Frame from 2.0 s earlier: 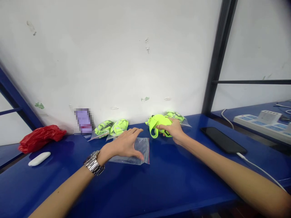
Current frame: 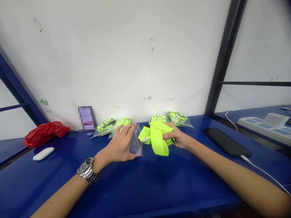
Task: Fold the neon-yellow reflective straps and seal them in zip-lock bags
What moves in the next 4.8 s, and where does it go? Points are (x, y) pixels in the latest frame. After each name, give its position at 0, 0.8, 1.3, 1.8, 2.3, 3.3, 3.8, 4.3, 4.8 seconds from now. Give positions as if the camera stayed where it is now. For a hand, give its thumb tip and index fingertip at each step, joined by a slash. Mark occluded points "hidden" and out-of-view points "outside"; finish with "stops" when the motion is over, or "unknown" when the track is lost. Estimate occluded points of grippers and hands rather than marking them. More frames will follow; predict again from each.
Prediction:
neon-yellow reflective strap: (156, 136) (152, 144) (150, 151) (152, 139) (153, 139) (152, 139) (152, 138) (149, 142) (147, 145)
clear zip-lock bag: (134, 143) (119, 143) (115, 154) (118, 155) (127, 140) (132, 132) (132, 136) (130, 135) (136, 148)
left hand: (138, 154)/(138, 124) (141, 159)/(143, 128) (145, 164)/(149, 133) (134, 135)/(130, 139) (134, 136)/(132, 142) (139, 140)/(137, 142) (140, 145)/(138, 146) (144, 147)/(144, 150) (142, 153)/(145, 132)
right hand: (161, 138)/(156, 133) (155, 148)/(151, 140) (154, 152)/(147, 137) (154, 140)/(153, 128) (159, 141)/(154, 126) (152, 141)/(154, 130) (150, 138)/(153, 130) (148, 146)/(147, 136) (147, 149)/(147, 132)

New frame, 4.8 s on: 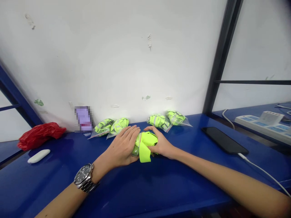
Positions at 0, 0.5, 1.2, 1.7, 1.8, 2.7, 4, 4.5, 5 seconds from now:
neon-yellow reflective strap: (145, 145) (146, 149) (145, 148) (146, 147) (147, 145) (142, 145) (139, 151) (135, 132) (137, 138)
clear zip-lock bag: (134, 148) (124, 143) (123, 142) (122, 142) (122, 143) (137, 145) (138, 151) (135, 133) (137, 138)
left hand: (140, 154)/(143, 131) (146, 155)/(150, 135) (145, 153)/(146, 134) (142, 155)/(148, 132) (143, 155)/(149, 133) (139, 150)/(139, 134) (150, 158)/(147, 140) (144, 142)/(128, 119) (124, 126)/(130, 123)
right hand: (145, 149)/(145, 132) (143, 151)/(143, 140) (142, 156)/(139, 140) (141, 152)/(141, 143) (142, 150)/(141, 143) (141, 148)/(146, 143) (146, 145)/(151, 147) (144, 137)/(143, 124) (147, 127)/(143, 127)

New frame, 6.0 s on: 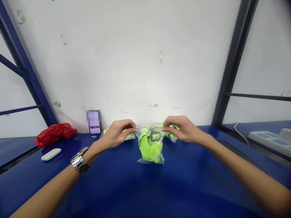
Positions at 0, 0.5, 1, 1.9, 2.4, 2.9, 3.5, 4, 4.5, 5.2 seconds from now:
neon-yellow reflective strap: (151, 146) (151, 147) (152, 147) (153, 148) (155, 149) (155, 150) (154, 150) (157, 152) stops
clear zip-lock bag: (151, 145) (150, 146) (151, 146) (152, 147) (154, 148) (155, 149) (153, 149) (156, 151) stops
left hand: (136, 130)/(135, 132) (134, 131)/(138, 125) (140, 131)/(138, 134) (143, 134)/(145, 136) (141, 133)/(144, 138) (143, 134)/(142, 136) (144, 132)/(145, 136) (149, 135)/(145, 138) (147, 135)/(146, 138) (152, 137)/(148, 140)
right hand: (165, 129)/(166, 131) (165, 130)/(165, 133) (165, 131)/(166, 134) (159, 134)/(160, 136) (163, 134)/(163, 138) (162, 134)/(164, 137) (160, 135)/(162, 138) (158, 135)/(159, 137) (162, 136)/(160, 138) (161, 136)/(160, 139)

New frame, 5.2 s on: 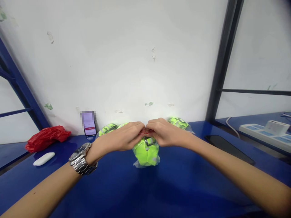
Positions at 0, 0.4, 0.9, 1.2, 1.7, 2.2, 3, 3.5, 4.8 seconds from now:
neon-yellow reflective strap: (146, 151) (147, 147) (145, 132) (142, 132) (138, 127) stops
clear zip-lock bag: (146, 150) (146, 146) (144, 131) (142, 134) (138, 128) stops
neon-yellow reflective strap: hidden hidden (159, 128) (159, 128) (159, 128) (158, 127) (152, 137) (148, 144) (148, 142)
clear zip-lock bag: hidden hidden (159, 128) (159, 128) (159, 128) (158, 128) (151, 138) (148, 146) (149, 143)
left hand: (144, 135)/(140, 138) (137, 132)/(134, 135) (134, 119)/(132, 123) (137, 143)/(138, 140) (132, 136)/(133, 137) (141, 153)/(141, 154) (148, 150)/(149, 156) (138, 149)/(136, 154) (141, 150)/(136, 144)
right hand: (153, 134)/(152, 137) (157, 132)/(153, 134) (157, 121)/(153, 120) (153, 137)/(153, 139) (154, 137)/(150, 133) (167, 137)/(164, 137) (151, 152)/(152, 154) (158, 135)/(157, 136) (162, 136)/(165, 139)

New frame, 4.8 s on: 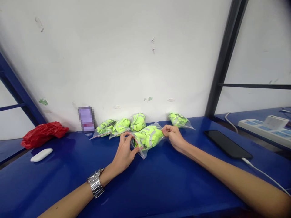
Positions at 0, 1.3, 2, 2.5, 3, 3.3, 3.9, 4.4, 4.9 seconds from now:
neon-yellow reflective strap: (148, 137) (152, 160) (129, 148) (128, 146) (126, 132) (148, 139) (139, 111) (145, 133) (141, 134)
clear zip-lock bag: (149, 139) (151, 127) (150, 127) (164, 124) stops
left hand: (140, 146)/(135, 139) (138, 185)/(146, 184) (109, 147)/(108, 146) (108, 143)/(118, 134) (112, 123)/(109, 117) (148, 161)/(139, 136) (122, 109)/(131, 103) (134, 121)/(138, 112) (140, 152)/(136, 135)
right hand: (162, 131)/(165, 134) (159, 119)/(157, 120) (152, 129)/(149, 123) (148, 140)/(140, 133) (141, 115)/(142, 118) (144, 93)/(143, 96) (163, 105)/(158, 108) (152, 133)/(148, 139) (146, 152)/(150, 162)

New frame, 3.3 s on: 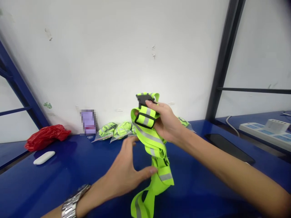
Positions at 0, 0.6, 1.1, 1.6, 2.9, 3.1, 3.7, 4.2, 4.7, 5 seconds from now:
neon-yellow reflective strap: (150, 142) (140, 117) (144, 137) (142, 138) stops
left hand: (150, 164)/(140, 140) (124, 113)/(133, 107) (136, 125)/(140, 116) (142, 156)/(138, 138) (140, 158)/(142, 149) (139, 157)/(140, 145) (136, 153)/(136, 139) (140, 157)/(143, 146) (145, 158)/(149, 154) (141, 149)/(143, 139)
right hand: (145, 100)/(145, 102) (164, 110)/(159, 112) (154, 137)/(149, 142) (147, 155)/(151, 165) (151, 155)/(144, 145) (153, 155)/(146, 139) (154, 148)/(148, 134) (152, 153)/(144, 134) (148, 149)/(148, 135) (147, 157)/(146, 141)

